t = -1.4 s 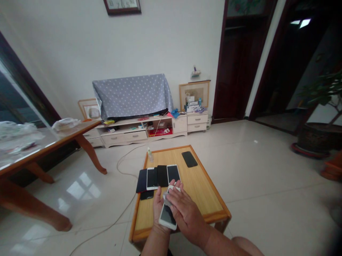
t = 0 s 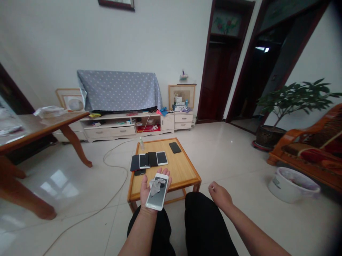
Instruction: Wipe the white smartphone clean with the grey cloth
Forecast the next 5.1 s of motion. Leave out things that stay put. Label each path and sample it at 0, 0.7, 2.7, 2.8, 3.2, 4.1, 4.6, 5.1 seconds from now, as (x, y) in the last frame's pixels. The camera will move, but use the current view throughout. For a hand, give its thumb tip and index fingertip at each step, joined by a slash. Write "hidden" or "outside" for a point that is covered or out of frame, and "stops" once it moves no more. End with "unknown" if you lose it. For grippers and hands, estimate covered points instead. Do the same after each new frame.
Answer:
white smartphone: (158, 192) (148, 211) hidden (148, 210) (148, 211) (146, 206) (151, 209) (155, 219)
small grey cloth: (156, 187) (140, 233) (146, 204) (145, 214) (151, 206) (144, 222) (139, 245) (154, 223)
left hand: (146, 177)/(161, 168) (132, 197)/(152, 186) unknown
right hand: (212, 187)/(210, 190) outside/(139, 224) (137, 243)/(143, 204) (136, 255)/(141, 210) (144, 242)/(149, 204) outside/(141, 220) outside/(143, 243) (155, 250)/(153, 224)

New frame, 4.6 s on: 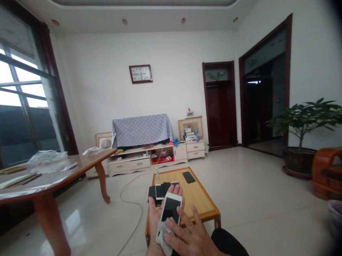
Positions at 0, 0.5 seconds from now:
white smartphone: (170, 214) (173, 223)
small grey cloth: (164, 235) (172, 222)
right hand: (173, 250)/(166, 232) (174, 243)/(172, 221)

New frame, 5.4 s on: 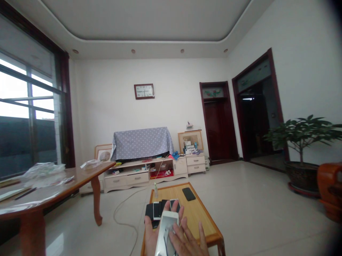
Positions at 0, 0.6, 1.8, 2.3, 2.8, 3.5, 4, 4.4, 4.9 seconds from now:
white smartphone: (168, 235) hidden (175, 244) (177, 249) (176, 249) (177, 243) (175, 247) (171, 244) (169, 241)
small grey cloth: (170, 242) hidden (179, 228) (178, 224) (175, 227) (167, 254) (177, 233) (174, 247) outside

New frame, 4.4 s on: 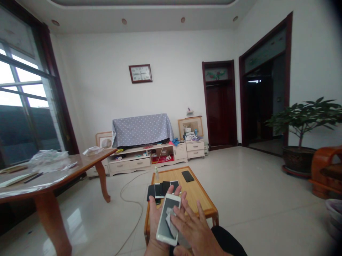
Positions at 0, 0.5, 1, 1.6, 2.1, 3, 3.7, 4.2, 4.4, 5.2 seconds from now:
white smartphone: (169, 219) (167, 217) (170, 219) (166, 214) (166, 213) (169, 213) (170, 215) (177, 225) (175, 225) (175, 223)
small grey cloth: (171, 222) (169, 234) (176, 212) (173, 226) (164, 227) (166, 229) (169, 224) (171, 199) (171, 204) (170, 211)
left hand: (152, 197)/(173, 186) (150, 198)/(171, 188) (153, 197)/(172, 188) (151, 196)/(166, 191) (153, 198)/(165, 195) (154, 199)/(167, 196) (153, 199)/(169, 192) (161, 197)/(177, 189) (157, 196)/(174, 189) (160, 197)/(176, 190)
right hand: (175, 244)/(170, 219) (176, 250)/(170, 230) (181, 213)/(179, 212) (176, 229)/(171, 225) (172, 228)/(169, 229) (172, 231)/(171, 232) (168, 224)/(173, 223) (172, 198)/(175, 202) (174, 209)/(174, 210) (178, 212)/(174, 212)

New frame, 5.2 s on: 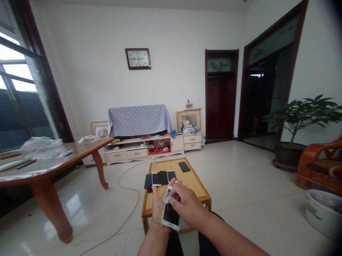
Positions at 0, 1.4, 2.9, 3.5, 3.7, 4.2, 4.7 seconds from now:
white smartphone: (172, 209) (170, 205) (170, 207) (167, 207) (166, 207) (166, 204) (166, 200)
small grey cloth: (167, 198) (174, 200) (163, 200) (166, 196) (165, 208) (174, 197) (170, 195)
left hand: (157, 185)/(173, 179) (153, 185)/(173, 177) (155, 186)/(176, 178) (151, 186)/(172, 176) (150, 187)/(168, 178) (150, 186)/(167, 177) (149, 185)/(167, 175)
right hand: (175, 200)/(172, 199) (179, 206)/(171, 202) (164, 238)/(163, 202) (166, 237)/(165, 201) (165, 242)/(163, 207) (171, 222)/(173, 194) (173, 228)/(173, 200)

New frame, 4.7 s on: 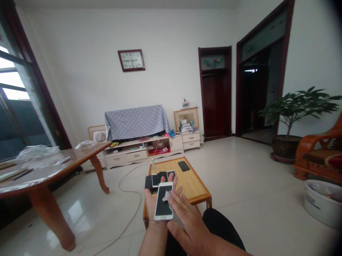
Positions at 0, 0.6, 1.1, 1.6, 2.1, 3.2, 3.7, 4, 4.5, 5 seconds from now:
white smartphone: (164, 201) (167, 206) (170, 207) (170, 208) hidden (169, 208) (164, 204) (171, 205) (170, 199) (165, 206)
small grey cloth: (167, 197) (164, 219) (163, 203) (170, 187) (170, 187) (166, 195) (174, 204) (180, 206) (171, 205) (171, 203)
left hand: (147, 188)/(164, 176) (150, 189)/(168, 180) (152, 187)/(173, 179) (153, 186)/(174, 177) unknown
right hand: (171, 229)/(170, 201) outside/(162, 218) (164, 244)/(163, 207) (166, 223)/(169, 193) (167, 224)/(170, 193) (163, 239)/(165, 202) (174, 213)/(171, 201) (176, 209)/(174, 206) (174, 215)/(169, 202) (177, 204)/(176, 204)

